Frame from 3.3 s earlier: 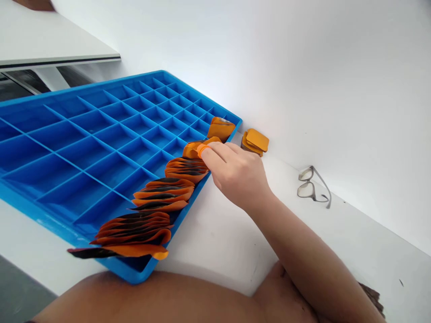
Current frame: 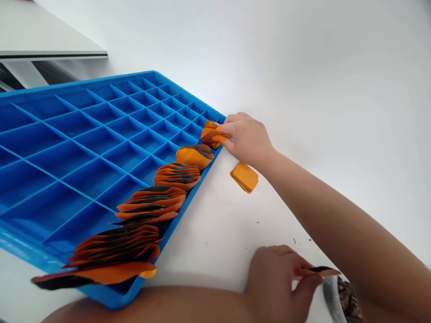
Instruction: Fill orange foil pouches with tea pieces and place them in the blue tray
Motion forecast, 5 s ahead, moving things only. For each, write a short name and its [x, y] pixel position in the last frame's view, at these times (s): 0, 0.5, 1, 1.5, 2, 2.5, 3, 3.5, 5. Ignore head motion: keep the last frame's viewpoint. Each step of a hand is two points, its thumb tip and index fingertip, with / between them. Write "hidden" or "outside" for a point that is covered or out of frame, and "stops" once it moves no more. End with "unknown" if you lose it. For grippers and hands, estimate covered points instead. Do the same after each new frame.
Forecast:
orange foil pouch: [321, 272] [319, 275] [320, 277] [319, 279] [315, 278] [321, 280] [314, 280] [312, 281] [304, 261]
left hand: [323, 278]/[319, 278] [323, 283]/[319, 281] [323, 284]/[321, 282] [325, 284]/[321, 284] [322, 285]/[318, 284] [324, 285]/[317, 287] [322, 287]/[326, 289] [322, 285]/[325, 289] [302, 265]/[301, 264]
right hand: [229, 136]/[224, 140] [225, 134]/[224, 138] [230, 131]/[228, 134] [215, 134]/[218, 135] [211, 139]/[216, 136] [207, 143]/[213, 147] [202, 158]/[198, 154] [207, 153]/[203, 162] [315, 270]/[307, 269]

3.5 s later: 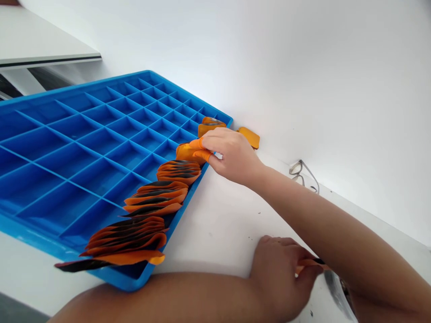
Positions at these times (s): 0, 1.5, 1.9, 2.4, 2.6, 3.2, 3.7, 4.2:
orange foil pouch: [312, 264] [304, 246] [307, 240] [213, 126] [209, 126] stops
left hand: [322, 267]/[325, 270] [302, 250]/[301, 249] [308, 254]/[288, 229] [301, 269]/[291, 229] [302, 272]/[294, 232] [303, 273]/[296, 234] [302, 276]/[299, 240] [304, 277]/[301, 247]
right hand: [205, 148]/[201, 157] [313, 252]/[306, 253] [323, 230]/[321, 237] [229, 117]/[221, 119] [224, 115]/[211, 117] [223, 123]/[208, 125] [223, 130]/[213, 133] [211, 127]/[211, 124]

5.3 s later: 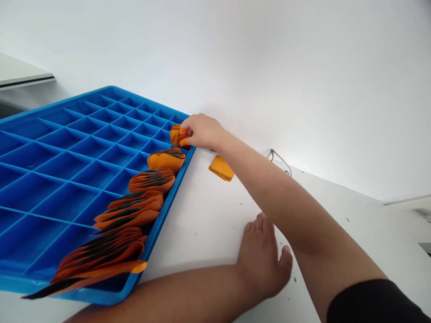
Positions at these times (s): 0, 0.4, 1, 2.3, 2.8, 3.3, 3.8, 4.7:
flat orange foil pouch: [222, 168] [222, 168] [222, 168] [222, 168] [226, 162] [230, 165] [232, 165] [235, 165]
left hand: [284, 252]/[281, 226] [282, 250]/[282, 228] [284, 243]/[278, 223] [283, 237]/[279, 226] [242, 174]/[219, 152] [246, 177]/[223, 149] unknown
right hand: [186, 142]/[185, 137] [237, 127]/[232, 130] [413, 236]/[412, 228] [372, 237]/[381, 245] [380, 239]/[371, 232] [382, 233]/[372, 229] [356, 232]/[348, 228] [352, 245]/[340, 231]

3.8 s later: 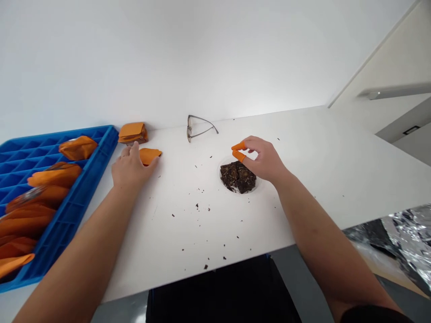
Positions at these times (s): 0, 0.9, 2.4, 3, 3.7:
flat orange foil pouch: [147, 153] [150, 151] [180, 155] stops
dark pressed tea piece: hidden hidden [231, 173] [233, 157] [228, 179]
right hand: [236, 153]/[234, 153] [234, 165]/[231, 159] [237, 173]/[240, 171] [238, 157]/[242, 155] [235, 173]/[227, 162]

